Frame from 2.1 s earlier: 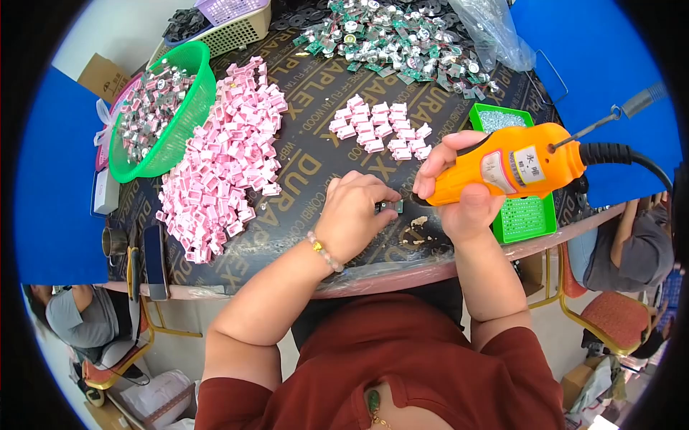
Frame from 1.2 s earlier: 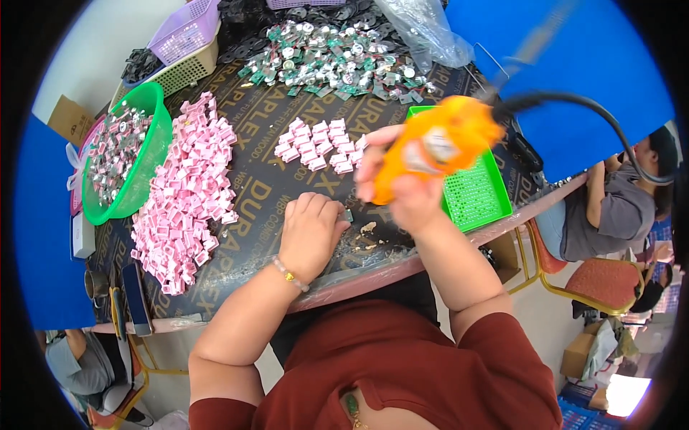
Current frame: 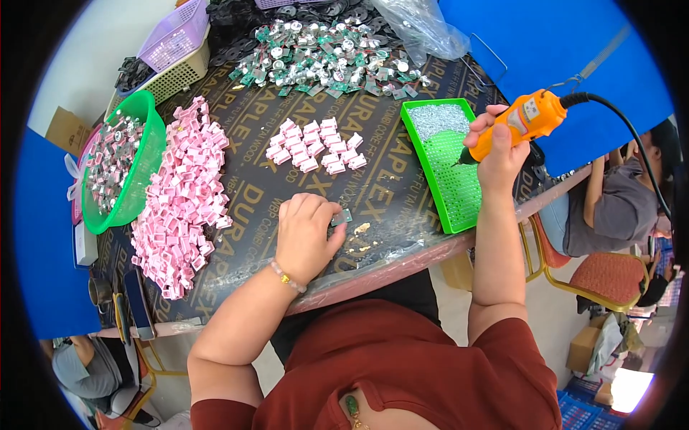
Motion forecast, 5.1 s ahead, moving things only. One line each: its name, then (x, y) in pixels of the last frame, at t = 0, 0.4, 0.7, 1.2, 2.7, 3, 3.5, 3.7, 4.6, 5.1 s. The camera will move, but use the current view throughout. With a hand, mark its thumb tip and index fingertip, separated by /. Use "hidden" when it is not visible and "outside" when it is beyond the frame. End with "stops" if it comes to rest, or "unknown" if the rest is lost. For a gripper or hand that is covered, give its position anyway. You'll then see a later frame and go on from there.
orange electric screwdriver: (517, 124) (510, 171) (515, 117) (515, 122) (407, 180) (394, 180) (490, 191) (537, 195) (564, 165) (535, 143)
small green circuit board with buzzer: (340, 218) (342, 222) (342, 218) (342, 217) (345, 221) (329, 214) (293, 196) hidden hidden hidden
small green circuit board with buzzer: hidden hidden hidden hidden hidden hidden hidden hidden (255, 70) (243, 157)
left hand: (339, 227)/(337, 212) (348, 230)/(347, 207) (348, 232)/(343, 204) (345, 229)/(343, 206) (346, 228)/(341, 211) (346, 223)/(339, 214) (284, 198)/(277, 188) (126, 144)/(109, 137) (253, 73)/(258, 63) (238, 163)/(240, 143)
right hand: (495, 121)/(492, 111) (490, 196)/(466, 133) (497, 113)/(492, 106) (496, 119)/(492, 110) (379, 213)/(354, 166) (351, 218)/(341, 174) (500, 225)/(454, 144) (550, 220)/(519, 153) (558, 175)/(541, 140) (520, 149)/(510, 124)

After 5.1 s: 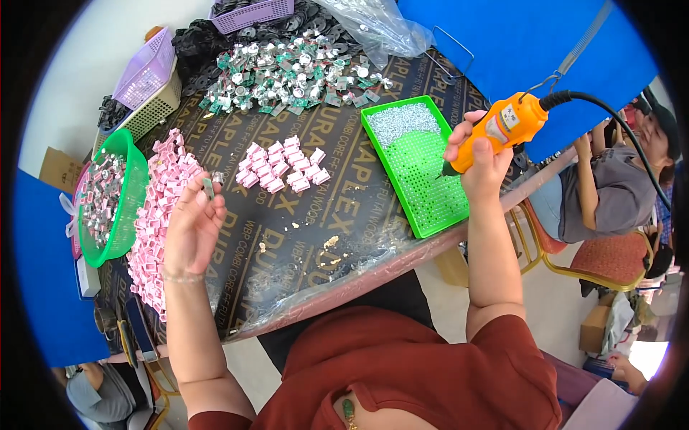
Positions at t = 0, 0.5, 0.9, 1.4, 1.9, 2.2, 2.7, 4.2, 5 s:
orange electric screwdriver: (498, 131) (499, 134) (513, 177) (400, 169) (404, 166) (402, 164) (424, 176) (347, 161) (341, 162)
small green circuit board with buzzer: (209, 188) (223, 181) (216, 186) (226, 185) (242, 182) (258, 187) (258, 203) (308, 224) (308, 223)
left hand: (204, 194)/(205, 175) (226, 187)/(226, 178) (230, 193)/(229, 184) (226, 192)/(235, 178) (247, 186)/(241, 176) (262, 195)/(255, 184) (264, 208)/(255, 199) (309, 231)/(306, 218) (307, 231)/(306, 216)
right hand: (480, 140)/(470, 115) (477, 142)/(471, 118) (519, 201)/(482, 138) (369, 210)/(348, 157) (371, 201)/(358, 152) (384, 194)/(367, 145) (426, 203)/(391, 146) (321, 195)/(311, 147) (314, 198)/(302, 151)

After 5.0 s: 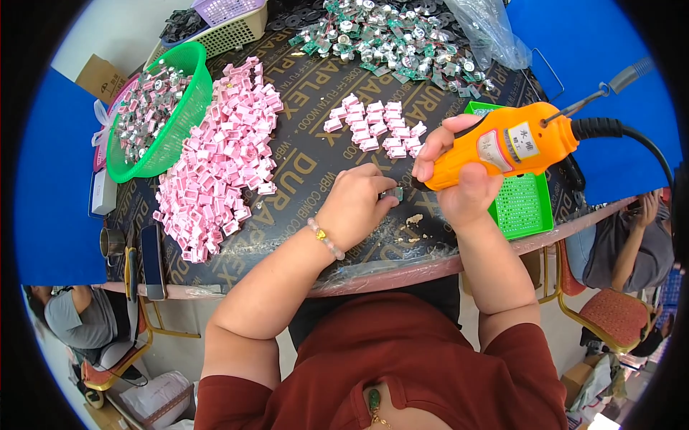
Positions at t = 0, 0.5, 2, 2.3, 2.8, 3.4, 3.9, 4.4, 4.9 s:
orange electric screwdriver: (497, 146) (485, 140) (580, 166) (593, 200) (500, 175) (485, 174) (579, 213) (569, 221) (595, 212)
small green circuit board with buzzer: (394, 193) (395, 194) (403, 204) (405, 204) (404, 205) hidden hidden hidden hidden
pink plastic housing: (333, 125) (333, 125) (333, 125) (333, 125) (333, 125) (333, 125) (333, 125) (332, 129) (382, 202)
left hand: (391, 201)/(394, 186) (392, 201)/(390, 187) (398, 214)/(401, 197) (397, 212)/(400, 199) (403, 215)/(400, 203) (410, 213)/(402, 203) (168, 88)/(160, 82) (339, 134)/(331, 128) (367, 78)/(373, 75)
right hand: (466, 170)/(450, 120) (452, 164)/(432, 126) (569, 162)/(565, 145) (591, 213)/(569, 152) (477, 204)/(447, 148) (452, 200)/(437, 158) (587, 242)/(563, 166) (573, 245)/(556, 179) (599, 236)/(584, 174)

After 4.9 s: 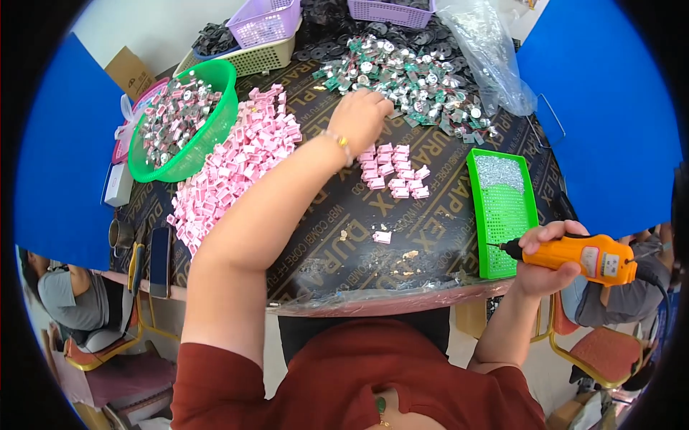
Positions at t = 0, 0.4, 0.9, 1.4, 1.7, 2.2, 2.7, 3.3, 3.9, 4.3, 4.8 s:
orange electric screwdriver: (576, 256) (587, 250) (572, 216) (575, 221) (572, 244) (479, 204) (473, 201) (477, 208) (474, 202) (465, 200) (461, 190)
small green circuit board with buzzer: hidden (379, 83) (340, 167) (381, 222) (381, 238) (383, 237) (387, 236) (385, 235) (385, 234) (387, 235) (391, 233)
left hand: (382, 121)/(388, 119) (370, 89)/(379, 80) (336, 174)/(337, 150) (376, 231)/(374, 213) (381, 246)/(379, 232) (381, 245)/(382, 234) stops
right hand: (577, 277)/(569, 221) (589, 259)/(580, 217) (562, 215)/(558, 193) (570, 224)/(565, 198) (574, 267)/(563, 205) (455, 230)/(439, 177) (451, 224)/(437, 174) (461, 231)/(444, 177) (454, 224)/(438, 174) (439, 222)/(426, 177) (430, 210)/(417, 176)

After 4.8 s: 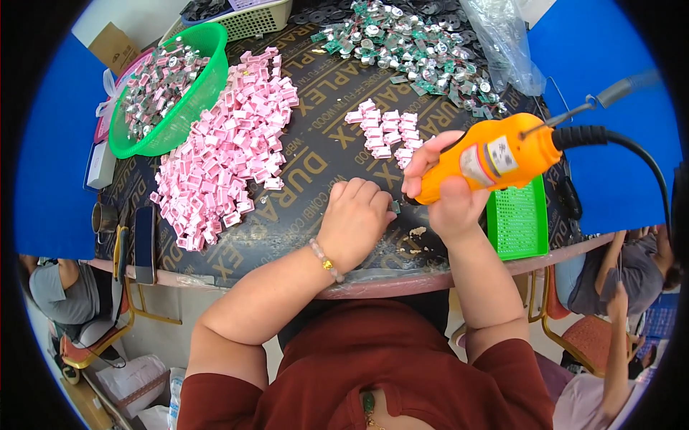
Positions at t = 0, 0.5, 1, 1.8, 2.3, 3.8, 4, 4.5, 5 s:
orange electric screwdriver: (487, 161) (586, 196) (582, 202) (531, 208) (524, 207) (461, 180) (524, 201) (572, 244) (578, 247)
left hand: (388, 217)/(387, 205) (395, 222)/(401, 201) (391, 222)/(396, 206) (396, 224)/(402, 214) (393, 224)/(396, 219) (391, 219)/(391, 203) (386, 220)/(381, 209) (286, 77)/(292, 64) (394, 75)/(394, 73)
right hand: (455, 183)/(433, 143) (577, 191)/(571, 173) (576, 197)/(569, 178) (521, 238)/(487, 163) (508, 239)/(478, 169) (420, 207)/(416, 169) (506, 227)/(473, 160) (579, 269)/(563, 206) (577, 272)/(562, 213)

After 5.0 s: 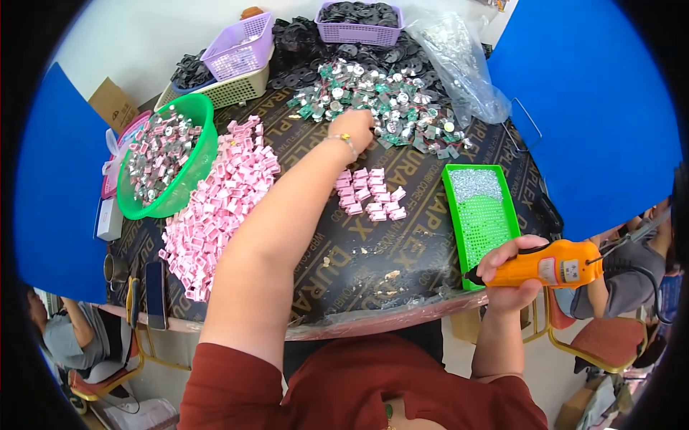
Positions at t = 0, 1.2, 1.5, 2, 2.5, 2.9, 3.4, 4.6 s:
orange electric screwdriver: (540, 266) (543, 204) (559, 221) (561, 243) (511, 248) (474, 232) (446, 230) (445, 238)
small green circuit board with buzzer: hidden (300, 185) (317, 169) (323, 181) (350, 256) (354, 258) (354, 263) (359, 262)
left hand: (366, 129)/(366, 126) (299, 192)/(293, 192) (318, 182)/(312, 175) (327, 187)/(322, 179) (345, 261)/(345, 251) (354, 266)/(352, 260) (356, 269)/(359, 262) (357, 269)/(359, 257)
right hand: (540, 289)/(523, 236) (531, 206)/(526, 185) (555, 227)/(548, 193) (560, 260)/(549, 208) (505, 273)/(487, 212) (466, 261)/(437, 195) (431, 256)/(410, 200) (429, 263)/(406, 204)

